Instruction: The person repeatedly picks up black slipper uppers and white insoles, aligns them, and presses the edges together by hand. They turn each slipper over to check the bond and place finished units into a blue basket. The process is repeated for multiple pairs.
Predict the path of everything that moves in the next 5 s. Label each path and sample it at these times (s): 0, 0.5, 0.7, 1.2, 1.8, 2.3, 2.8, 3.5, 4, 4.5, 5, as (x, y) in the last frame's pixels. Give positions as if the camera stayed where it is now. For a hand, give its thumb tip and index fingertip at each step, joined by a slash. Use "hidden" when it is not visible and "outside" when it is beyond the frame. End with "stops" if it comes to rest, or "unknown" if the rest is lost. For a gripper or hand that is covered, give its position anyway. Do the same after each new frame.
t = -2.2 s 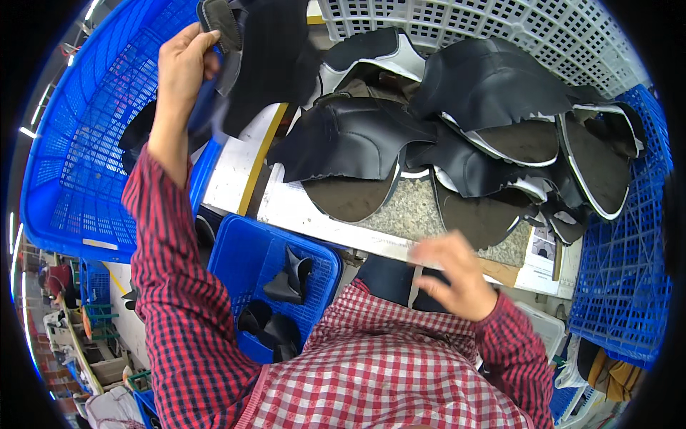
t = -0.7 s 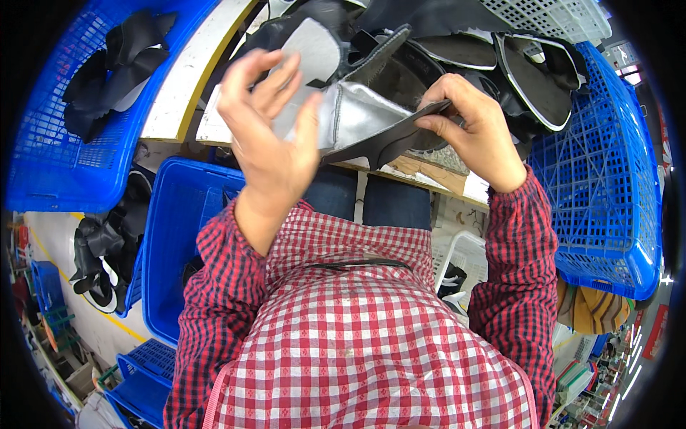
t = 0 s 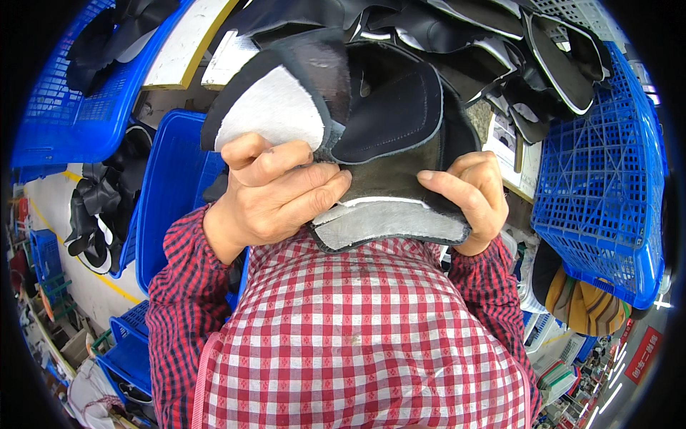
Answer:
black leather shoe upper with white lining: (354, 139) (357, 146) (389, 143) (497, 182) (489, 181) (447, 191) (455, 193) (433, 177) (331, 195) (384, 157) (418, 160)
left hand: (329, 193)/(340, 175) (329, 207)/(342, 193) (350, 210)/(372, 187) (497, 223)/(497, 214) (461, 186)/(470, 177) (441, 199)/(442, 194) (425, 206)/(426, 192) (434, 172)/(417, 179) (297, 238)/(320, 202) (363, 169)/(375, 164) (410, 166)/(433, 159)
right hand: (430, 200)/(422, 171) (412, 203)/(414, 181) (428, 196)/(435, 185) (491, 217)/(494, 208) (456, 205)/(455, 203) (402, 219)/(406, 215) (424, 222)/(424, 220) (401, 223)/(406, 220) (354, 214)/(355, 208) (381, 193)/(387, 183) (397, 203)/(397, 199)

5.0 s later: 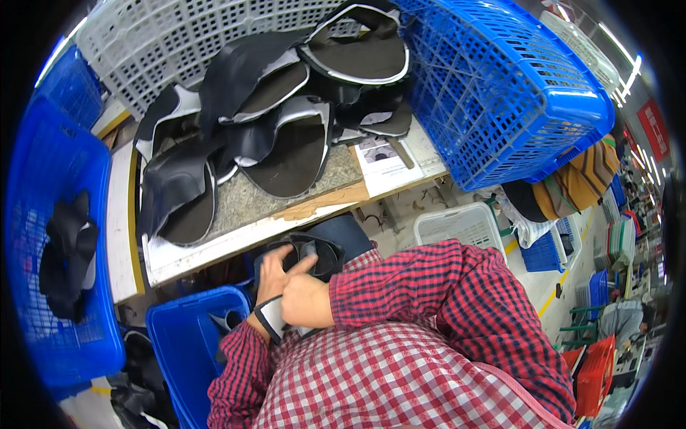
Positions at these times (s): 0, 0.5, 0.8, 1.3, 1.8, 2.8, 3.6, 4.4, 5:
black leather shoe upper with white lining: (300, 268) (287, 305) (279, 304) (280, 316) (280, 322) (279, 319) (278, 320) (284, 313) (287, 309)
left hand: (304, 273)/(313, 257) (277, 323)/(273, 312) (298, 339)/(304, 327) (276, 299)/(276, 288) (280, 321)/(284, 309) (275, 314)/(280, 307) (284, 321)/(286, 312) (281, 308)/(282, 293) (279, 297)/(283, 290)
right hand: (301, 313)/(301, 309) (293, 309)/(289, 304) (304, 305)/(298, 301) (298, 315)/(287, 307) (303, 312)/(296, 304) (295, 303)/(295, 289) (297, 309)/(294, 283) (301, 292)/(304, 284) (301, 288)/(306, 278)

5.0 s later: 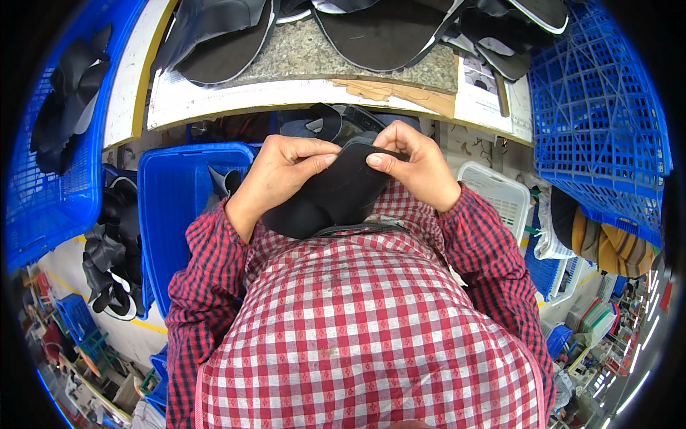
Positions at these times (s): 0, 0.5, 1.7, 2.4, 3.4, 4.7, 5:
black leather shoe upper with white lining: (334, 180) (342, 178) (331, 183) (332, 185) (326, 192) (282, 16) (240, 39)
left hand: (330, 161)/(338, 153) (331, 159)/(339, 152) (359, 146)/(363, 150) (342, 187)/(335, 188) (333, 186)/(330, 178) (195, 58)/(162, 44) (288, 139)/(250, 69)
right hand: (367, 160)/(377, 151) (374, 158)/(372, 147) (353, 173)/(365, 153) (361, 173)/(364, 159) (371, 150)/(381, 144) (361, 75)/(371, 44) (309, 70)/(328, 57)

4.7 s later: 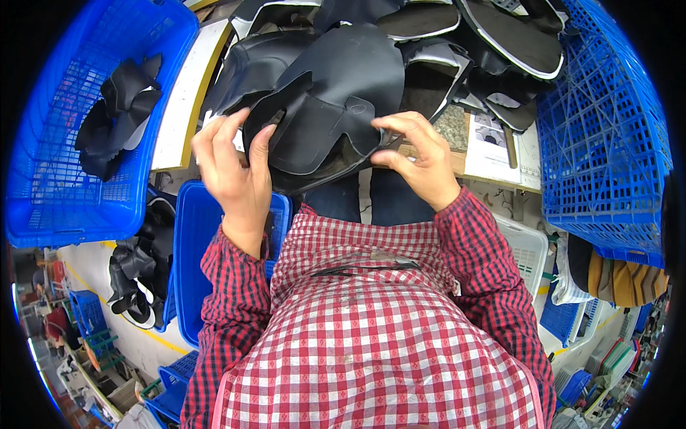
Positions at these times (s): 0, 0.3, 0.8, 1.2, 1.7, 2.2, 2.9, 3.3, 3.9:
black leather shoe upper with white lining: (327, 107) (297, 118) (328, 124) (353, 118) (339, 102) (311, 117) (319, 172) (334, 166) (323, 166)
left hand: (267, 129)/(247, 115) (328, 194)/(309, 148) (268, 144)/(265, 126) (304, 142)/(305, 113) (291, 162)/(298, 153) (264, 178)/(259, 172) (305, 219)/(307, 203) (318, 230)/(337, 217) (303, 229)/(333, 212)
right hand: (378, 151)/(384, 128) (343, 147)/(356, 138) (471, 73)/(446, 80) (400, 163)/(386, 187) (376, 133)/(347, 96) (341, 139)/(337, 131) (360, 197)/(349, 185) (369, 186)/(365, 174) (353, 185)/(358, 180)

